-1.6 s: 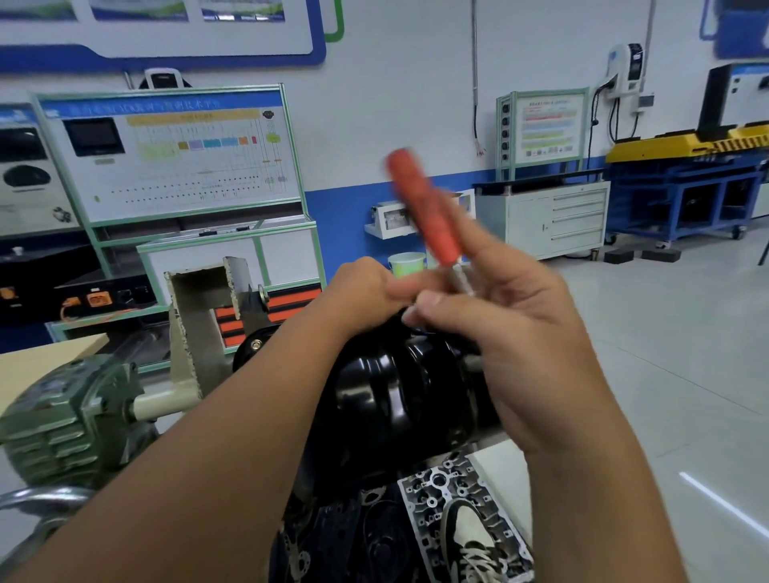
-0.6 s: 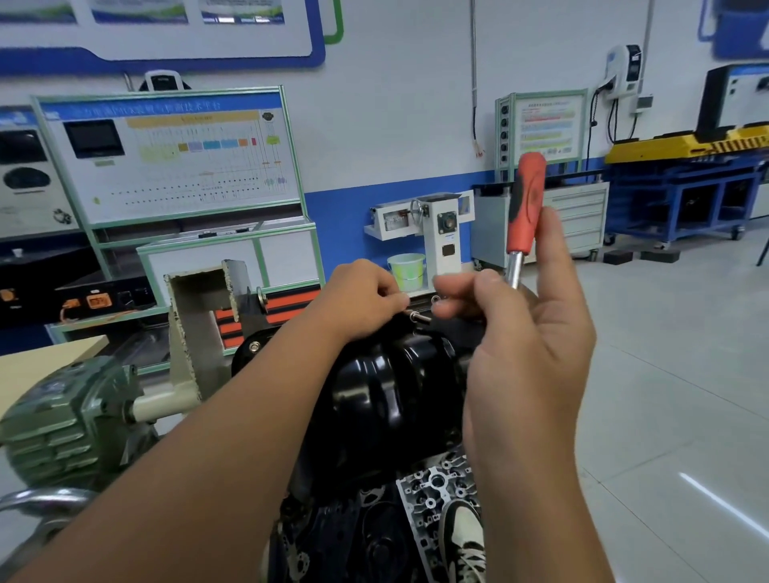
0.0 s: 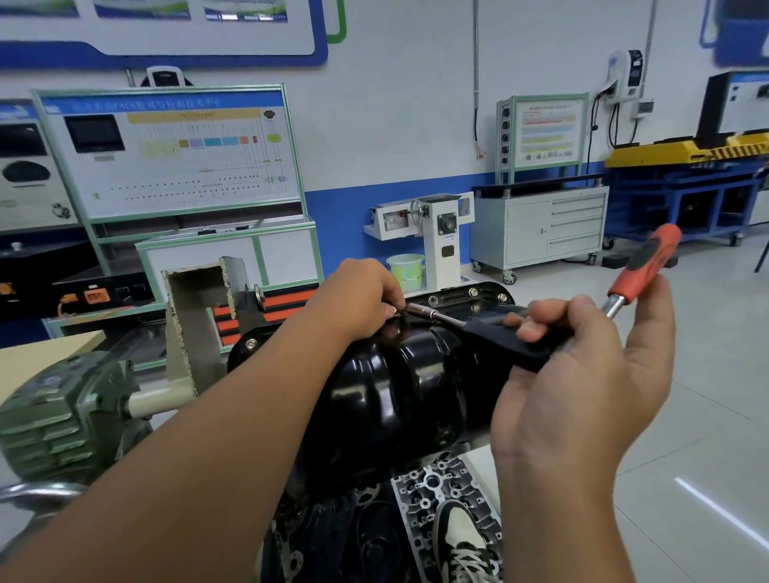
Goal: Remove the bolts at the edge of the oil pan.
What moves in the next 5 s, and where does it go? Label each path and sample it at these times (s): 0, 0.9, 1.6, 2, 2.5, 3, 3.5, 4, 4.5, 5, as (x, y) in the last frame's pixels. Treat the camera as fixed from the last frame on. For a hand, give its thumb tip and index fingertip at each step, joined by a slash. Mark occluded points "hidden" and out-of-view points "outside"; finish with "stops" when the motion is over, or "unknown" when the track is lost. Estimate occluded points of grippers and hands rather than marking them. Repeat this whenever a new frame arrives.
red-handled ratchet wrench with black socket driver: (627, 286) (568, 258) (577, 272) (562, 265) (545, 249) (584, 307) (507, 235) (419, 305) (402, 295) (535, 245)
left hand: (391, 307)/(405, 308) (376, 309)/(405, 312) (467, 341)/(461, 339) (468, 347)/(461, 332) (462, 332)/(456, 313) (470, 342)/(483, 319) (462, 343)/(481, 319) (445, 342)/(462, 338) (437, 333)/(444, 323) (465, 333)/(452, 314)
right hand: (565, 303)/(646, 264) (524, 289)/(609, 225) (525, 299)/(596, 239) (517, 284)/(579, 232) (499, 273)/(564, 224) (510, 276)/(563, 246) (453, 268)/(460, 194) (406, 331)/(398, 331) (416, 305)/(393, 279) (471, 267)/(475, 258)

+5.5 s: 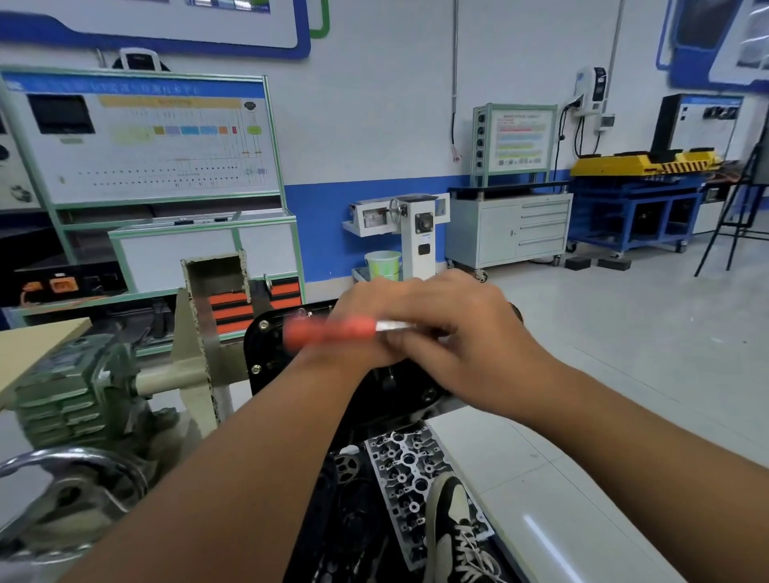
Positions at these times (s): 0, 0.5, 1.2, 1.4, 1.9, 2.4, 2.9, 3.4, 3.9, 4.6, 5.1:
red-handled ratchet wrench with black socket driver: (363, 327) (460, 244) (507, 235) (524, 263) (559, 231) (593, 226) (538, 229) (535, 230) stops
left hand: (416, 317)/(409, 321) (434, 324)/(425, 318) (425, 315)/(429, 296) (348, 283)/(362, 263) (366, 286)/(387, 283) (382, 299)/(391, 299) stops
right hand: (394, 329)/(382, 323) (446, 267)/(446, 277) (480, 269)/(477, 277) (493, 289)/(490, 293) (544, 266)/(535, 265) (560, 253)/(560, 252) (502, 244)/(505, 249) (502, 244)/(502, 249) stops

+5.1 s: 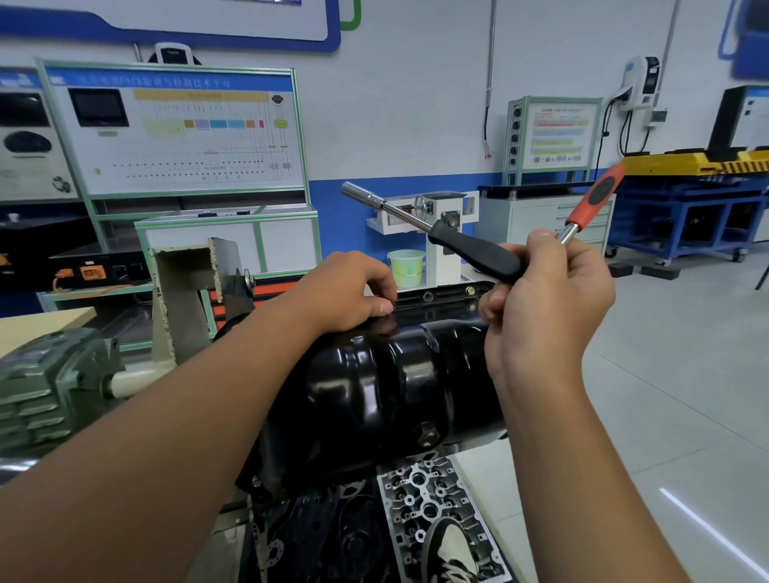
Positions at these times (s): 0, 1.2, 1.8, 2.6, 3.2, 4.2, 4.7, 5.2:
small metal bolt: hidden hidden hidden (393, 312) (344, 242) hidden hidden hidden
left hand: (387, 304)/(392, 302) (390, 305)/(395, 304) (391, 307)/(392, 301) (391, 303)/(391, 306) (333, 240)/(337, 246) (326, 295)/(305, 296) (321, 303)/(315, 291) (347, 303)/(336, 318)

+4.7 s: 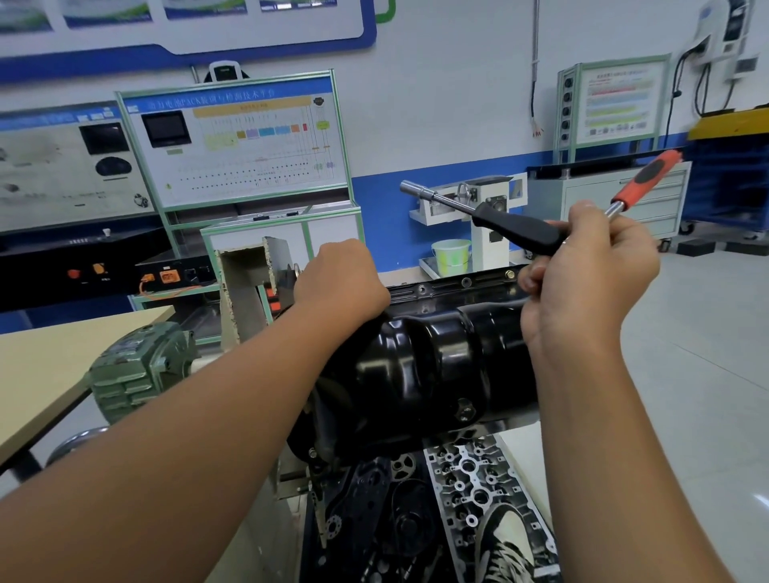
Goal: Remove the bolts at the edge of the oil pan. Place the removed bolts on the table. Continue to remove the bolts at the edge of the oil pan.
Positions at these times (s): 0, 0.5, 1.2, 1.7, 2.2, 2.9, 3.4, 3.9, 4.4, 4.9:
red-handled ratchet wrench with black socket driver: (625, 200) (625, 202) (632, 208) (630, 209) (543, 229) (55, 436) outside outside outside (367, 284)
left hand: (364, 291)/(357, 281) (387, 291)/(378, 305) (405, 285)/(394, 296) (416, 296)/(383, 305) (349, 245)/(355, 244) outside outside outside outside (293, 288)/(305, 274)
right hand: (577, 208)/(573, 225) (576, 220)/(573, 229) (581, 222)/(580, 234) (579, 222)/(580, 234) (499, 244)/(502, 257) (10, 490)/(3, 494) outside outside outside (285, 330)/(283, 311)

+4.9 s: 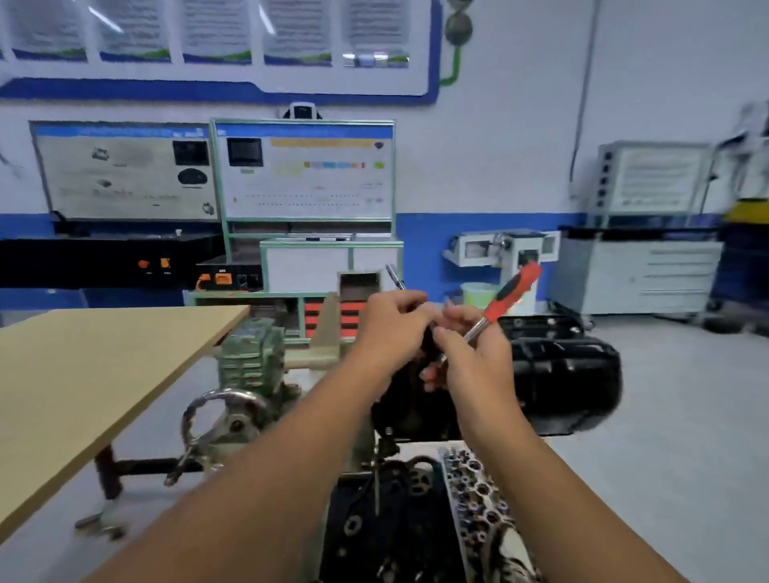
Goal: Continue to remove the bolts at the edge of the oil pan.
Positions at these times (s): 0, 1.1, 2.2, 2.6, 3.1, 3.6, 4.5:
red-handled ratchet wrench with black socket driver: (493, 313) (695, 283) (717, 293) (717, 292) (628, 277) (594, 321) (604, 324)
left hand: (433, 308)/(443, 301) (524, 309)/(555, 312) (529, 313)/(562, 314) (531, 314)/(564, 315) (542, 321)/(572, 318) (594, 326)/(581, 331) (582, 322)/(578, 328)
right hand: (437, 332)/(440, 321) (628, 326)/(658, 310) (639, 313)/(673, 317) (644, 314)/(675, 319) (637, 308)/(636, 295) (589, 316)/(592, 307) (592, 324)/(586, 316)

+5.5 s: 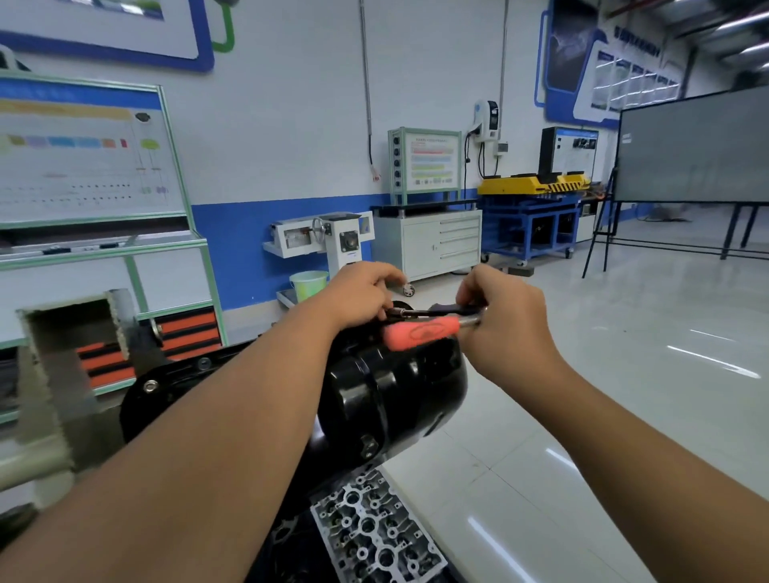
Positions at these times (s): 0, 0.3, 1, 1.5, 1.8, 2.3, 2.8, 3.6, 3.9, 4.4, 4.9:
red-handled ratchet wrench with black socket driver: (447, 326) (451, 323) (417, 405) (465, 408) (468, 427) (447, 324) (468, 305) (474, 316) (476, 319) (477, 321) (474, 313)
left hand: (377, 295)/(402, 288) (354, 294)/(372, 295) (403, 308)/(414, 314) (408, 303)/(394, 317) (406, 304)/(395, 320) (409, 303)/(399, 316) (408, 301)/(403, 312) (372, 292)/(371, 302) (380, 300)/(380, 310) (381, 299)/(388, 308) (382, 308)/(386, 307)
right hand: (455, 321)/(462, 311) (451, 320)/(462, 300) (425, 339)/(424, 326) (461, 326)/(460, 321) (462, 338)/(457, 324) (429, 311)/(428, 334) (445, 299)/(461, 322) (452, 300)/(447, 287) (447, 316)/(452, 307) (447, 326)/(464, 291) (450, 311)/(460, 293)

